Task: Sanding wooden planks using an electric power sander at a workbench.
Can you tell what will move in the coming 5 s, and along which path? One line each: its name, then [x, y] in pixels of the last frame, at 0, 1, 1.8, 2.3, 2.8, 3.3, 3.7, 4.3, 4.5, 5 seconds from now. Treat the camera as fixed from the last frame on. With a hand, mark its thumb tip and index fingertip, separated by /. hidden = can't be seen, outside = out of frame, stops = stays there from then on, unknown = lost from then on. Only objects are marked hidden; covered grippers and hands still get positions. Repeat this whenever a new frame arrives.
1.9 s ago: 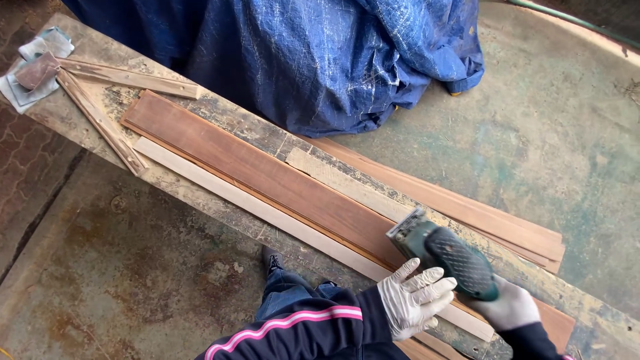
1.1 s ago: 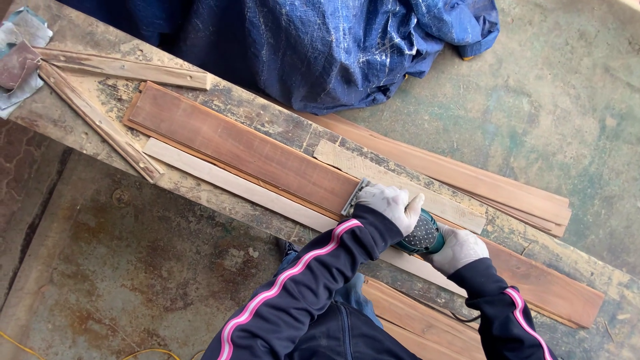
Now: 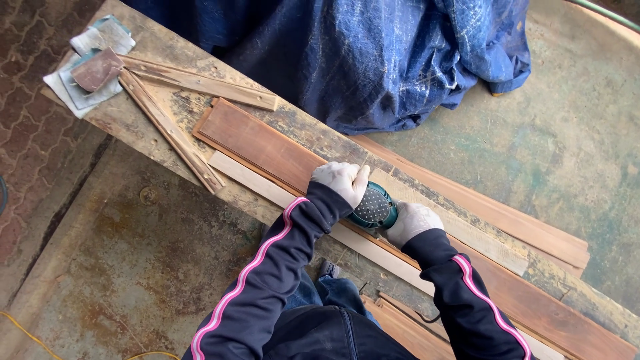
teal electric power sander: [368, 204] [252, 148] [295, 180] [428, 229] [509, 278] [453, 262] [450, 260] [485, 273] [461, 257] [383, 219]
left hand: [366, 167]/[356, 180] [245, 106]/[245, 123] [299, 143]/[290, 155] [441, 194]/[423, 200] [530, 250]/[505, 251] [468, 234]/[450, 239] [464, 231]/[446, 238] [512, 247]/[482, 247] [479, 229]/[455, 231] [387, 183]/[372, 192]
right hand: [377, 228]/[389, 216] [270, 168]/[282, 163] [319, 205]/[324, 197] [435, 249]/[445, 246] [504, 299]/[511, 285] [462, 283]/[468, 268] [458, 282]/[466, 269] [482, 293]/[498, 288] [460, 278]/[475, 267] [390, 243]/[405, 227]

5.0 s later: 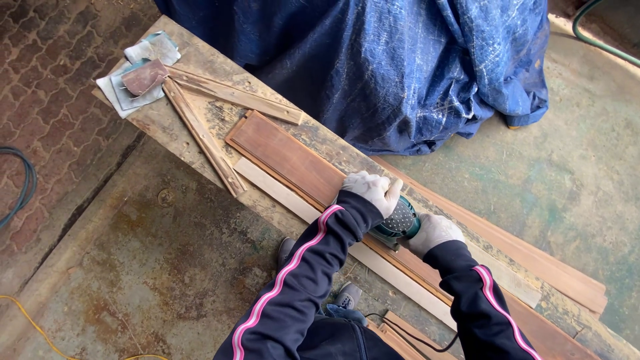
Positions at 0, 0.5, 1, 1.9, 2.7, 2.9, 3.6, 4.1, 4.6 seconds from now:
teal electric power sander: [393, 217] [312, 171] [249, 136] [362, 211] [382, 226] [341, 203] [234, 139] [301, 161] [416, 229]
left hand: [400, 181]/[384, 191] [311, 132]/[304, 146] [245, 92]/[245, 112] [366, 172]/[355, 182] [387, 191]/[373, 199] [342, 165]/[330, 176] [233, 99]/[230, 116] [306, 121]/[298, 133] [435, 193]/[416, 196]
right hand: [399, 241]/[414, 229] [322, 195]/[340, 187] [261, 159]/[278, 153] [366, 231]/[384, 226] [386, 246]/[405, 240] [347, 223]/[365, 215] [246, 160]/[261, 154] [304, 186]/[324, 180] [411, 249]/[431, 251]

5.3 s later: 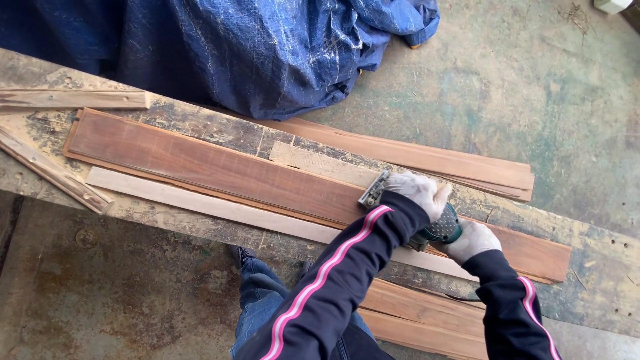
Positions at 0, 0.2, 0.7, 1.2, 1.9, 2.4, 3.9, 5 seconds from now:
teal electric power sander: [432, 221] [403, 205] [333, 204] [442, 235] [408, 228] [378, 218] [223, 174] [140, 151]
left hand: [450, 187]/[430, 193] [414, 172]/[396, 178] [340, 168]/[329, 174] [449, 202]/[431, 209] [411, 199]/[398, 208] [382, 188]/[372, 196] [198, 134]/[202, 149] [109, 101]/[121, 124]
right hand: [430, 241]/[447, 236] [402, 227]/[422, 222] [359, 225]/[361, 215] [443, 252]/[452, 241] [421, 245]/[426, 232] [401, 235]/[401, 221] [244, 198]/[265, 182] [163, 175]/[185, 157]

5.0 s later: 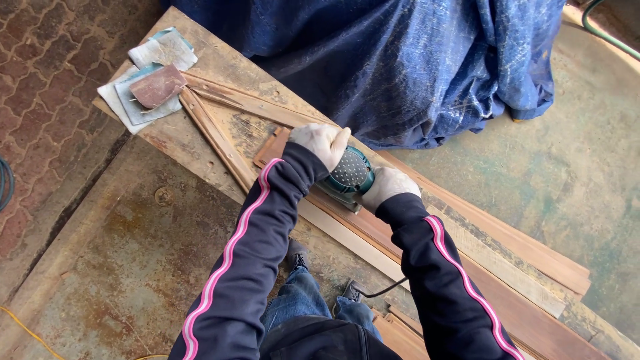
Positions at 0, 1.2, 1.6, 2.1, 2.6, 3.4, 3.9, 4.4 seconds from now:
teal electric power sander: [344, 172] [534, 316] [528, 317] [481, 284] [408, 246] [287, 167] [304, 174] [394, 234]
left hand: [348, 128]/[337, 145] [560, 295]/[537, 295] [549, 295]/[527, 296] [499, 261]/[481, 261] [414, 214]/[402, 217] [281, 120]/[277, 134] [302, 129]/[295, 145] [404, 203]/[390, 206]
right hand: [355, 198]/[371, 186] [525, 334]/[538, 328] [521, 335]/[531, 320] [479, 304]/[491, 290] [414, 263]/[427, 254] [300, 190]/[320, 181] [316, 198]/[334, 190] [399, 255]/[411, 245]

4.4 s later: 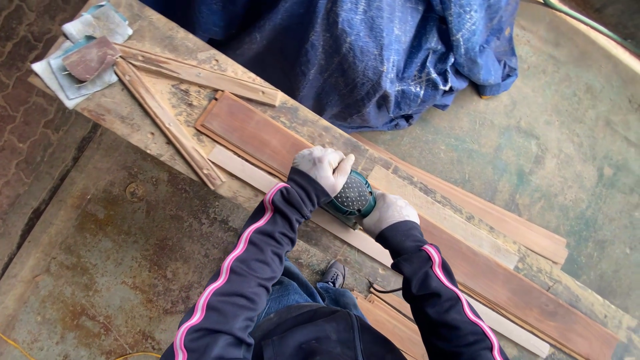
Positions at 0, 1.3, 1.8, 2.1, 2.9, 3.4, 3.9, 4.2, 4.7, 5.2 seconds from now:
teal electric power sander: [348, 193] [511, 271] [495, 265] [469, 253] [358, 195] [274, 144] [235, 122] [233, 137] [223, 117] [218, 123]
left hand: [352, 157]/[342, 164] [539, 247]/[511, 248] [508, 235]/[487, 239] [479, 224]/[459, 227] [364, 155]/[353, 164] [274, 98]/[273, 112] [228, 69]/[230, 86] [222, 87]/[228, 104] [212, 64]/[217, 86] [206, 72]/[216, 90]
right hand: [356, 215]/[369, 206] [507, 291]/[515, 282] [492, 284]/[501, 273] [469, 273]/[479, 261] [365, 219]/[382, 210] [284, 170]/[303, 161] [246, 147]/[266, 140] [247, 159]/[265, 155] [238, 143]/[256, 136] [237, 147]/[250, 140]

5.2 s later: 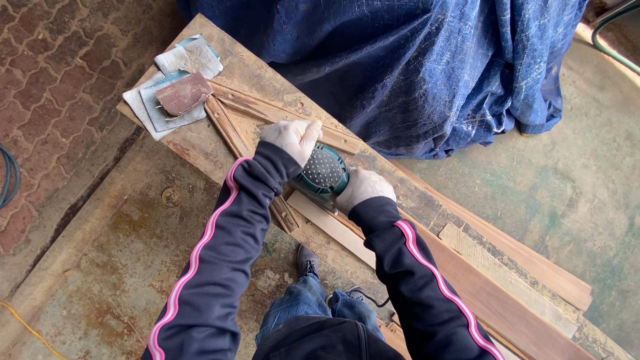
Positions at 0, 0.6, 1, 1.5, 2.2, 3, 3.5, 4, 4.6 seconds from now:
teal electric power sander: [318, 169] [349, 206] [366, 201] [389, 223] [442, 263] [494, 309] [489, 305] [454, 279] [397, 236]
left hand: [319, 121]/[318, 134] [351, 163]/[341, 175] [371, 158]/[360, 167] [395, 182]/[382, 191] [463, 229]/[439, 233] [516, 280]/[495, 279] [510, 276]/[492, 277] [470, 245]/[451, 249] [408, 197]/[394, 206]
right hand: [335, 195]/[344, 187] [361, 231]/[376, 223] [376, 227]/[392, 218] [398, 248]/[408, 234] [446, 284]/[455, 274] [494, 328]/[502, 317] [489, 324]/[498, 308] [460, 299]/[464, 281] [403, 255]/[415, 246]

